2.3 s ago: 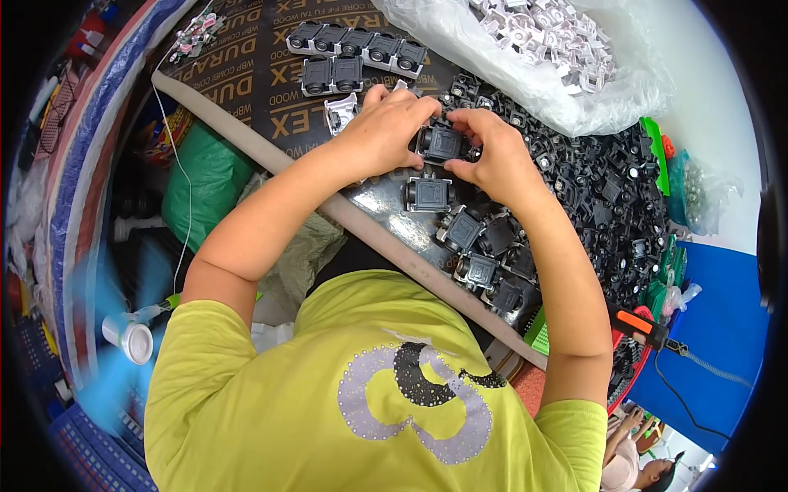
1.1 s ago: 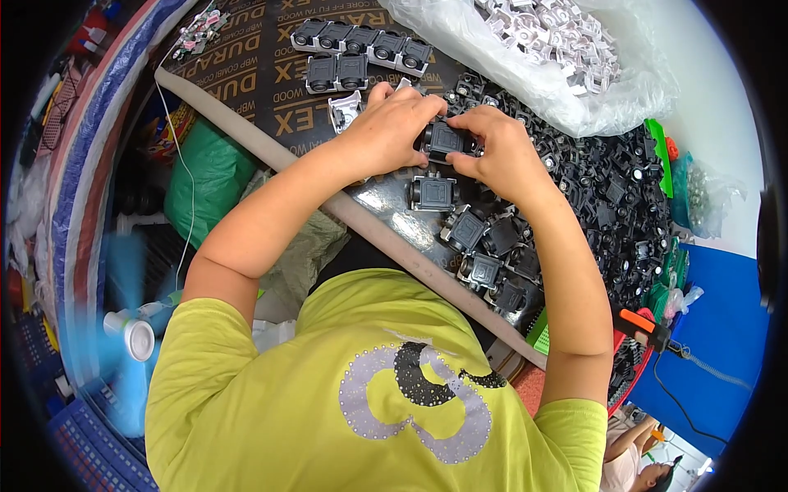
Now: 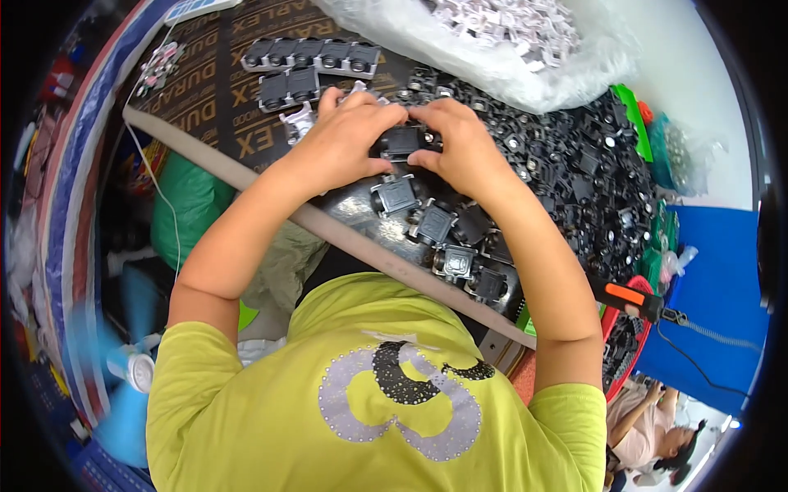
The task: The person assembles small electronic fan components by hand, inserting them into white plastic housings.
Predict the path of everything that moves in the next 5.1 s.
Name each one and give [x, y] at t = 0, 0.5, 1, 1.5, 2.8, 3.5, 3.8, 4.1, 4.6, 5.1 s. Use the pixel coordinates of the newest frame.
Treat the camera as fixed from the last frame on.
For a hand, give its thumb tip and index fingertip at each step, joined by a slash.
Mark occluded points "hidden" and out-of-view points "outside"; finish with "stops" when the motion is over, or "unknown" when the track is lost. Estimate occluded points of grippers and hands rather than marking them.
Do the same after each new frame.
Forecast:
white plastic housing: hidden [321, 177] [321, 172] [339, 185] [334, 183] [328, 182] [335, 184] [331, 177] [336, 182] [335, 184]
black wheeled component: hidden hidden hidden [468, 114] [362, 146] [333, 175] [339, 156] [356, 127] [365, 120] [378, 108]
white plastic housing: [359, 91] [368, 111] [362, 104] stops
left hand: [385, 165]/[401, 123] [359, 123]/[364, 105] [321, 211]/[308, 152] [345, 204]/[330, 157] [300, 188]/[305, 141] [328, 205]/[324, 153] [324, 199]/[323, 151] [326, 194]/[315, 156] [346, 205]/[327, 156] [342, 211]/[328, 155]
right hand: [416, 155]/[414, 115] [586, 145]/[589, 144] [588, 146]/[595, 141] [465, 130]/[473, 93] [377, 173]/[379, 147] [353, 195]/[346, 175] [356, 179]/[352, 157] [374, 154]/[373, 133] [382, 146]/[381, 125] [391, 132]/[391, 110]

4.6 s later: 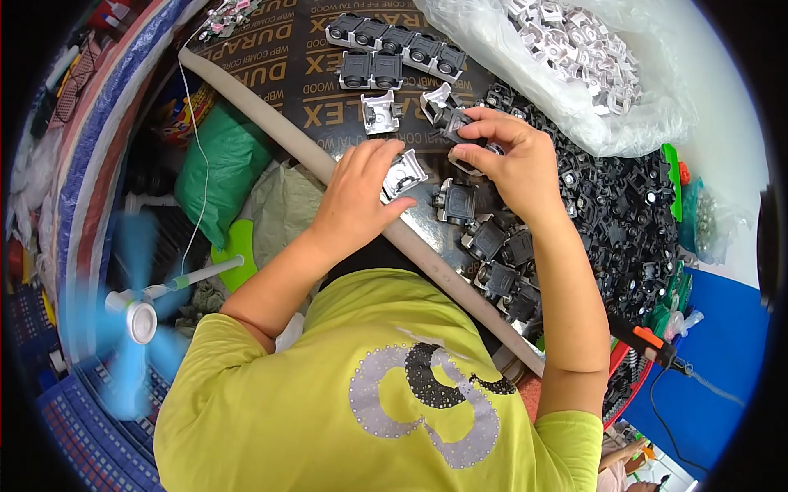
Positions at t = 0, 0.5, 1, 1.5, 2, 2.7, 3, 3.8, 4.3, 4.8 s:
black wheeled component: [453, 123] [469, 116] [440, 138] [403, 173] [401, 176] [418, 162] stops
white plastic housing: [379, 112] [379, 112] [379, 112] [379, 112] [379, 112] [379, 112] [380, 113] [386, 138] [379, 132] [379, 132]
black wheeled component: hidden hidden hidden hidden hidden hidden [629, 201] [496, 174] [448, 196] [443, 214]
left hand: [405, 200]/[400, 147] [400, 204]/[402, 146] [394, 201]/[399, 138] [391, 202]/[392, 140] [393, 201]/[393, 144] [361, 141]/[364, 102] [365, 140]/[368, 110] [398, 183]/[399, 143] [397, 194]/[411, 198] [406, 223]/[421, 190]
right hand: [458, 152]/[462, 132] [471, 141]/[475, 121] [450, 164]/[452, 143] [412, 196]/[410, 177] [410, 200]/[407, 181] [636, 203]/[653, 203] [637, 193]/[650, 201] [507, 179]/[509, 159] [474, 205]/[457, 196] [459, 209]/[446, 209]

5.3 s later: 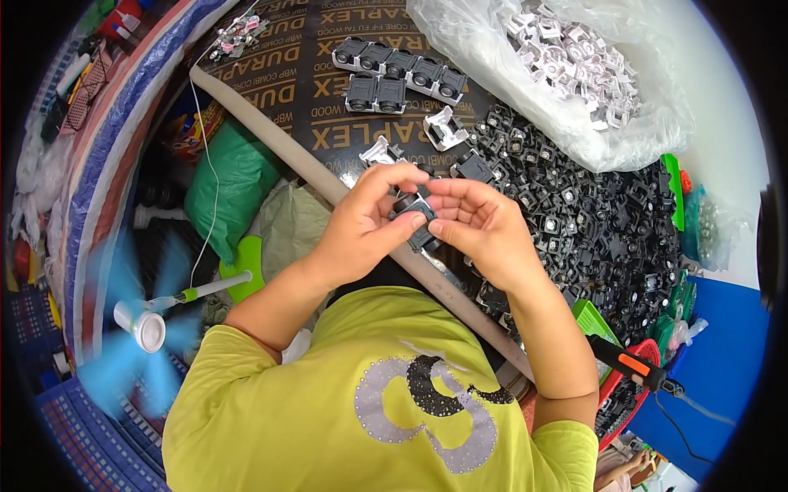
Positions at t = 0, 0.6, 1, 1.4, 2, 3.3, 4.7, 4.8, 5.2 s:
white plastic housing: [382, 154] [382, 154] [363, 161] [355, 163] hidden hidden hidden hidden hidden
black wheeled component: [416, 219] [418, 148] [380, 154] [364, 161] [363, 161] hidden hidden hidden [380, 153]
black wheeled component: hidden hidden hidden hidden hidden hidden [658, 172] [669, 177] [549, 130]
left hand: [417, 223]/[421, 195] [353, 184]/[367, 117] [371, 187]/[373, 128] [371, 190]/[366, 129] [369, 187]/[365, 138] [412, 137]/[426, 119] [421, 136]/[418, 120] [443, 133]/[443, 111] [504, 147]/[523, 92]
right hand: [427, 232]/[426, 186] [417, 162]/[421, 139] [393, 170]/[389, 147] [382, 180]/[368, 159] [385, 180]/[369, 163] [633, 192]/[648, 188] [662, 169]/[658, 164] [670, 172]/[663, 163] [549, 120]/[525, 117]

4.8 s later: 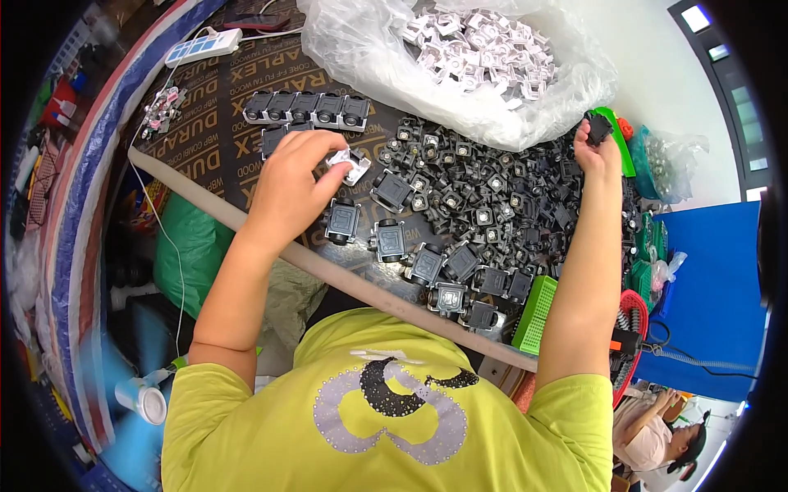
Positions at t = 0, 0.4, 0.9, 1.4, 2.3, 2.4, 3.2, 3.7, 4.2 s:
black wheeled component: hidden [297, 201] [297, 201] [297, 201] [297, 201] [297, 201] [302, 200] [319, 202] [323, 202]
black wheeled component: [598, 128] [451, 128] [351, 127] [365, 145] [350, 160] [350, 161] [335, 163] [321, 170] [326, 167]
left hand: [346, 166]/[341, 146] [402, 162]/[407, 105] [340, 124]/[325, 121] [316, 160]/[330, 130] [332, 176]/[361, 123] [332, 177]/[360, 126] [296, 217]/[300, 191] [312, 218]/[306, 208] [324, 217]/[321, 181]
right hand: [598, 122]/[589, 116] [450, 118]/[425, 123] [360, 117]/[361, 105] [362, 162]/[373, 131] [360, 172]/[354, 146] [359, 173]/[353, 147] [344, 181]/[335, 157] [342, 179]/[323, 164] [372, 206]/[360, 174]

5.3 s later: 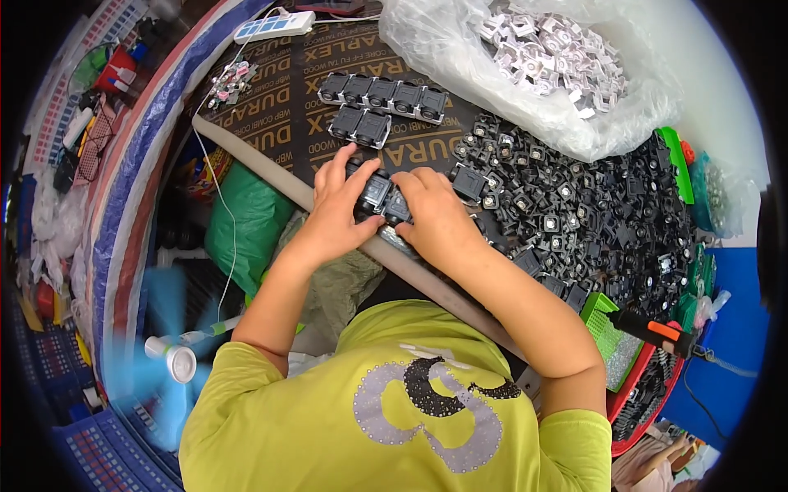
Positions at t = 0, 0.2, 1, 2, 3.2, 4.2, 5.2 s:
black wheeled unit in white housing: [469, 183] [469, 183] [393, 191] [380, 189] hidden hidden [332, 166]
black wheeled component: [398, 205] [396, 198] [373, 187] hidden [351, 165] stops
black wheeled component: [374, 194] [377, 189] hidden hidden [334, 153] stops
black wheeled component: [358, 167] [353, 174] [324, 154] [279, 131] stops
black wheeled unit in white housing: hidden hidden hidden [401, 204] [400, 198] [352, 180] [352, 180]
black wheeled unit in white housing: hidden hidden hidden hidden [425, 209] [378, 197] [378, 197]
black wheeled unit in white housing: hidden hidden hidden hidden [524, 263] hidden [461, 234]
left hand: [375, 222]/[377, 163] [377, 226]/[378, 165] [381, 219]/[392, 164] [379, 217]/[391, 165] [390, 220]/[417, 176] [368, 140]/[362, 111] [460, 264]/[461, 211]
right hand: [405, 227]/[397, 179] [400, 222]/[398, 168] [417, 198]/[407, 188] [408, 210]/[400, 154] [411, 229]/[423, 188] [489, 257]/[490, 231] [490, 246]/[501, 226]

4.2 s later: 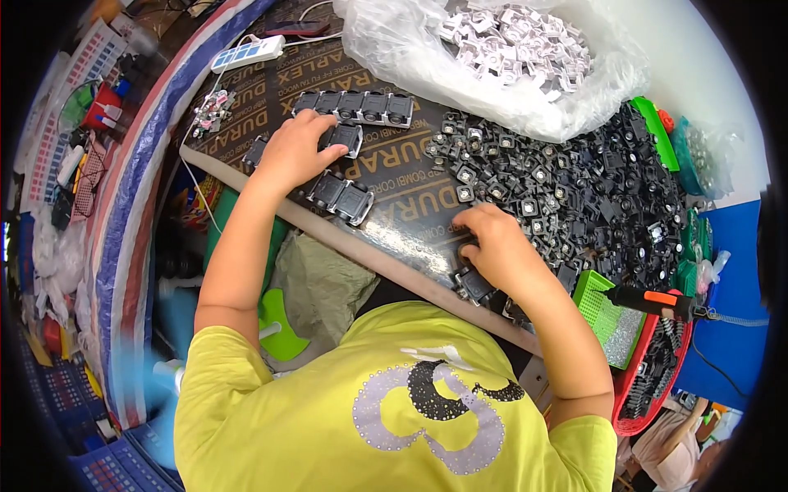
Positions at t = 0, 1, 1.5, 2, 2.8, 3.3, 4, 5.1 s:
pair of black wheeled units in white housings: [335, 139] hidden hidden hidden [420, 202] [418, 205] [406, 196] [403, 186]
black wheeled unit in white housing: [474, 284] [474, 284] [481, 284] [486, 252] [486, 246] [471, 257] [465, 245] hidden
black wheeled unit in white housing: hidden hidden hidden hidden [524, 305] [503, 299] [484, 254] [471, 253]
black wheeled unit in white housing: hidden hidden hidden hidden [540, 271] [540, 270] [540, 270] [485, 272]
left hand: [340, 151]/[331, 125] [442, 258]/[436, 206] [443, 260]/[477, 217] [441, 257]/[470, 212] [457, 280]/[495, 221] [448, 278]/[490, 241] [446, 267]/[483, 227] [449, 278]/[483, 235]
right hand: [470, 247]/[466, 221] [470, 237]/[479, 216] [484, 300]/[488, 266] [496, 246]/[506, 237] [538, 287]/[549, 263] [497, 325]/[512, 289] [474, 278]/[489, 262] [482, 297]/[500, 268]

